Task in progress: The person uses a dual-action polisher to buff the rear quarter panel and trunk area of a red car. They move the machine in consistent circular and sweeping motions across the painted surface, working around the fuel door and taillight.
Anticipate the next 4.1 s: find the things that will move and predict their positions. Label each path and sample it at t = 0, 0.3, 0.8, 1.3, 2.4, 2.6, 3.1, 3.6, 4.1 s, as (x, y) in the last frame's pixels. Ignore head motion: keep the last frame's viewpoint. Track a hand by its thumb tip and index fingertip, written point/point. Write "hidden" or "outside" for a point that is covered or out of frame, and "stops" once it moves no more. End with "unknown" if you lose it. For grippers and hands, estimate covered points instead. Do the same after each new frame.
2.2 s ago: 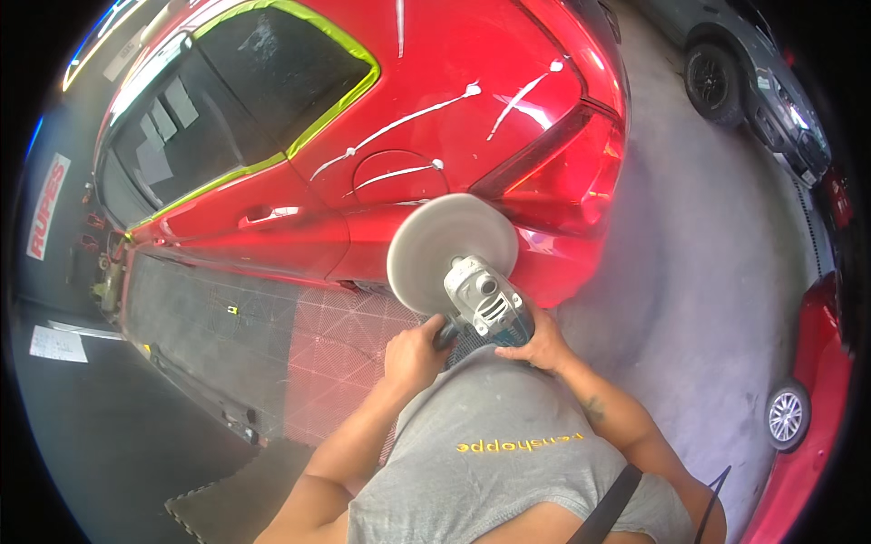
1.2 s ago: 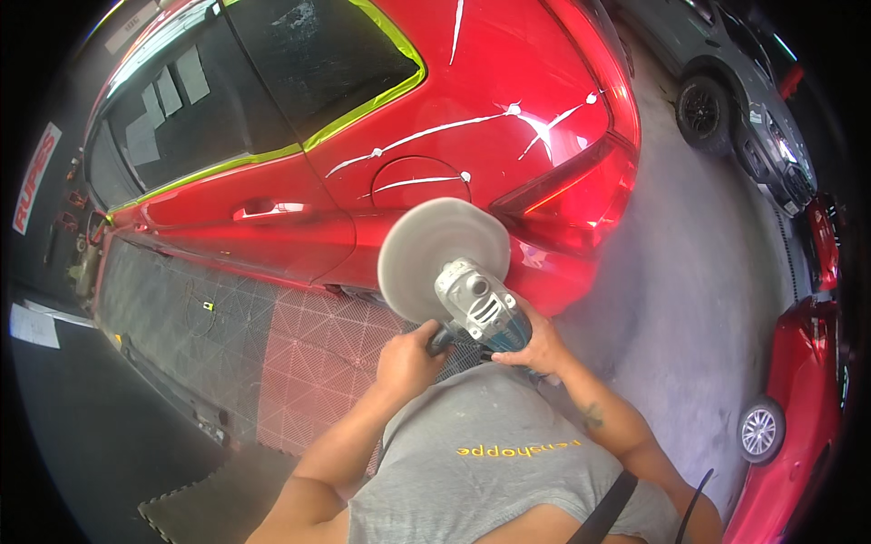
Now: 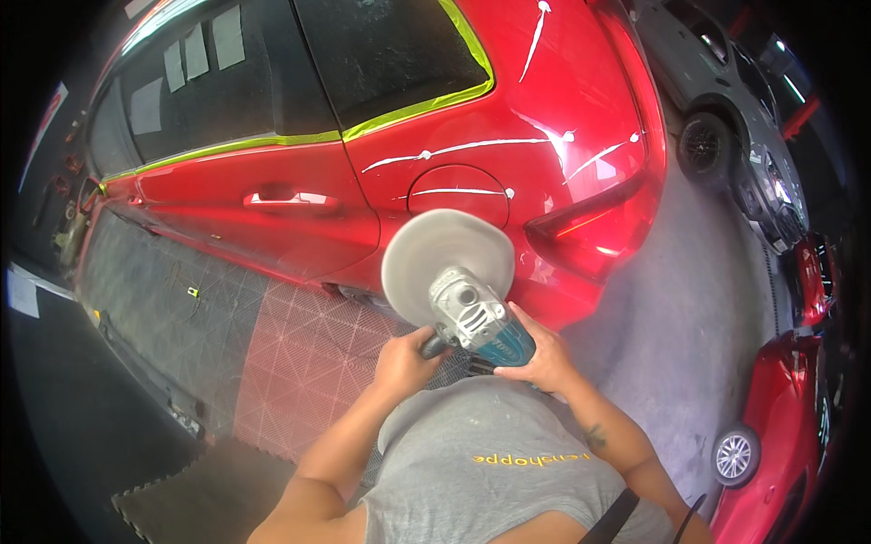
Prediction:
teal and silver electric polisher with white pad: (465, 302) (428, 298) (528, 320) (519, 324) (542, 311) (520, 319) (397, 306) (538, 339) (489, 341)
left hand: (449, 351)/(438, 339) (419, 349)/(410, 337) (509, 371)/(496, 357) (501, 374)/(493, 358) (520, 364)/(519, 348) (494, 373)/(488, 358) (388, 355)/(381, 351) (533, 385)/(526, 368) (474, 380)/(471, 371)
right hand: (498, 374)/(514, 301) (473, 369)/(477, 291) (555, 390)/(568, 321) (555, 395)/(568, 314) (573, 398)/(593, 306) (550, 397)/(564, 317) (465, 372)/(467, 296) (570, 406)/(579, 371) (528, 394)/(541, 359)

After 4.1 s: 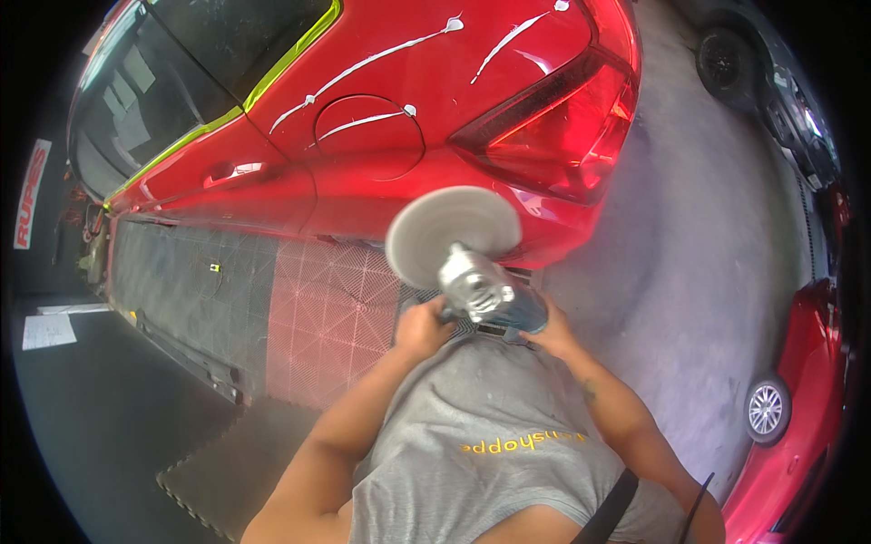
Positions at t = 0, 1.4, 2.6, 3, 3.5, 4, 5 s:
teal and silver electric polisher with white pad: (470, 276) (439, 259) (522, 275) (596, 275) (517, 278) (466, 265) (465, 264)
left hand: (452, 321)/(447, 310) (431, 316)/(418, 305) (518, 334)/(500, 324) (601, 314)/(585, 300) (514, 335)/(499, 317) (457, 318)/(451, 295) (443, 313)/(439, 300)
right hand: (522, 333)/(535, 292) (517, 339)/(526, 290) (574, 362)/(587, 321) (598, 365)/(600, 335) (539, 362)/(553, 321) (481, 332)/(501, 300) (530, 355)/(541, 312)

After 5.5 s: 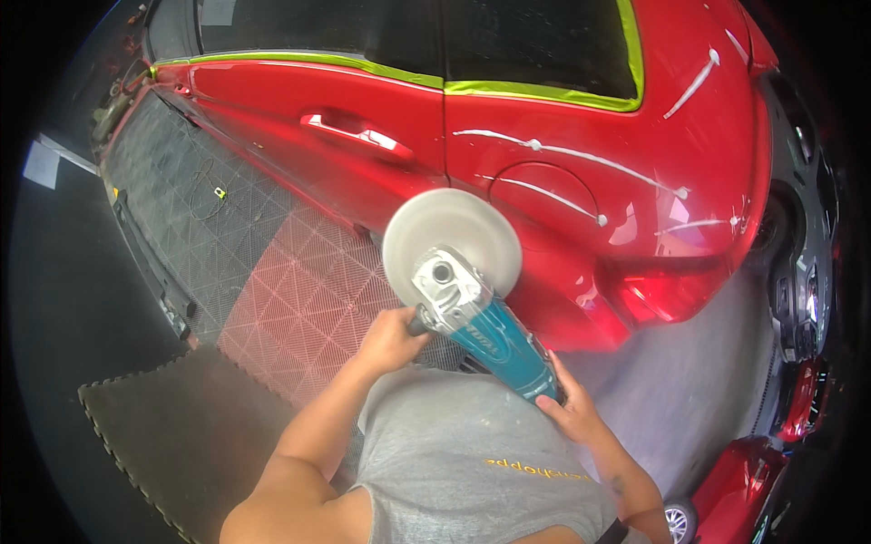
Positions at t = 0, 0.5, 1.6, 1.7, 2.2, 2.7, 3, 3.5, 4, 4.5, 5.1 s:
teal and silver electric polisher with white pad: (460, 296) (439, 280) (389, 247) (369, 240) (500, 306) (433, 277) (485, 298) (503, 302) (532, 322) (437, 272) (524, 335)
left hand: (433, 334)/(428, 322) (416, 323)/(413, 312) (366, 288)/(362, 282) (348, 278)/(344, 275) (467, 347)/(466, 325) (407, 311)/(403, 300) (461, 337)/(456, 321) (475, 341)/(472, 327) (504, 360)/(502, 342) (409, 314)/(403, 305) (490, 377)/(487, 361)
right hand: (536, 401)/(553, 350) (521, 388)/(539, 335) (469, 358)/(489, 305) (450, 345)/(471, 294) (549, 407)/(575, 360) (506, 378)/(526, 326) (550, 400)/(572, 353) (560, 397)/(582, 354) (585, 410)/(605, 372) (520, 386)/(534, 330) (549, 427)/(572, 391)

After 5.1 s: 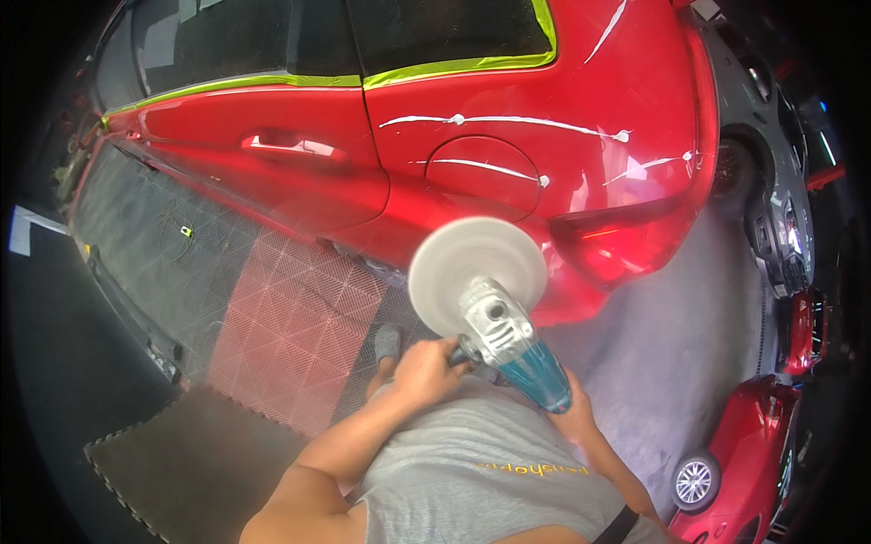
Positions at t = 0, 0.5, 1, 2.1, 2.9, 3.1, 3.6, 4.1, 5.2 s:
teal and silver electric polisher with white pad: (495, 316) (420, 285) (480, 251) (454, 215) (389, 209) (395, 211) (499, 204) (323, 195) (366, 159)
left hand: (467, 363)/(462, 347) (399, 333)/(395, 322) (440, 296)/(446, 274) (395, 255)/(399, 235) (344, 256)/(345, 238) (358, 266)/(359, 249) (431, 260)/(430, 237) (286, 238)/(286, 228) (271, 257)/(287, 196)
right hand: (540, 404)/(556, 364) (511, 370)/(520, 322) (517, 346)/(545, 306) (488, 338)/(527, 300) (445, 336)/(474, 286) (482, 354)/(516, 296) (555, 399)/(594, 346) (371, 314)/(411, 261) (300, 186)/(378, 184)

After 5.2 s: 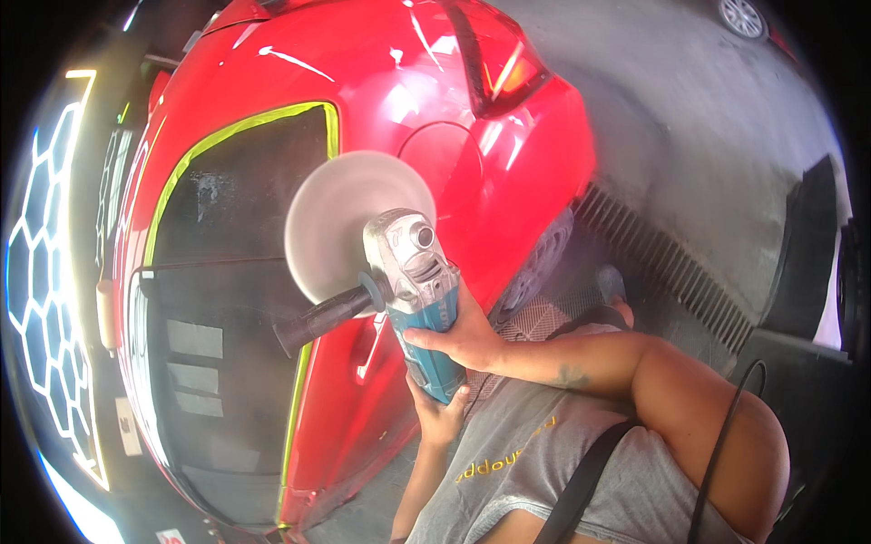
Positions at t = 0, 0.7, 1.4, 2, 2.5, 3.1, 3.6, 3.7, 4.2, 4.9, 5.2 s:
teal and silver electric polisher with white pad: (401, 272) (431, 264) (455, 203) (468, 170) (436, 201) (454, 201) (469, 193) (465, 179) (467, 173) (373, 288) (381, 209)
left hand: (469, 381)/(420, 354) (463, 398)/(412, 356) (491, 355)/(422, 310) (517, 330)/(439, 279) (488, 355)/(426, 323) (491, 353)/(436, 318) (497, 342)/(438, 300) (498, 335)/(438, 294) (505, 335)/(436, 290) (444, 413)/(388, 381) (428, 364)/(363, 327)
right hand: (408, 327)/(426, 263) (430, 305)/(436, 267) (461, 229)/(450, 210) (483, 190)/(470, 172) (431, 237)/(439, 203) (449, 238)/(454, 210) (461, 224)/(461, 197) (458, 208)/(456, 184) (468, 202)/(458, 182) (373, 348)/(389, 283) (382, 262)/(375, 224)

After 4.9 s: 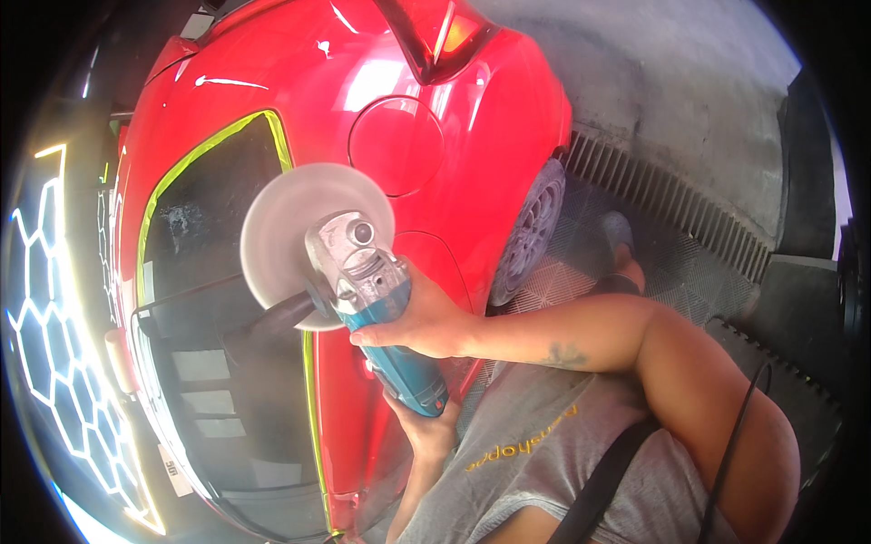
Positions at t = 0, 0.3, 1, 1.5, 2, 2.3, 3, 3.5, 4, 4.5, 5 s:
teal and silver electric polisher with white pad: (354, 279) (337, 197) (381, 179) (369, 176) (364, 305) (387, 298) (394, 248) (412, 230) (433, 233) (465, 149) (422, 242)
left hand: (455, 395)/(394, 371) (423, 346)/(350, 320) (481, 332)/(400, 306) (473, 324)/(399, 299) (437, 417)/(376, 393) (456, 404)/(400, 380) (466, 372)/(409, 344) (463, 368)/(398, 332) (489, 369)/(421, 330) (508, 307)/(432, 266) (473, 379)/(405, 347)
right hand: (355, 338)/(367, 270) (337, 248)/(330, 213) (381, 214)/(382, 172) (362, 224)/(364, 185) (364, 364)/(359, 313) (388, 350)/(390, 299) (380, 290)/(390, 243) (413, 268)/(407, 243) (440, 265)/(433, 242) (478, 181)/(460, 176) (439, 297)/(423, 272)

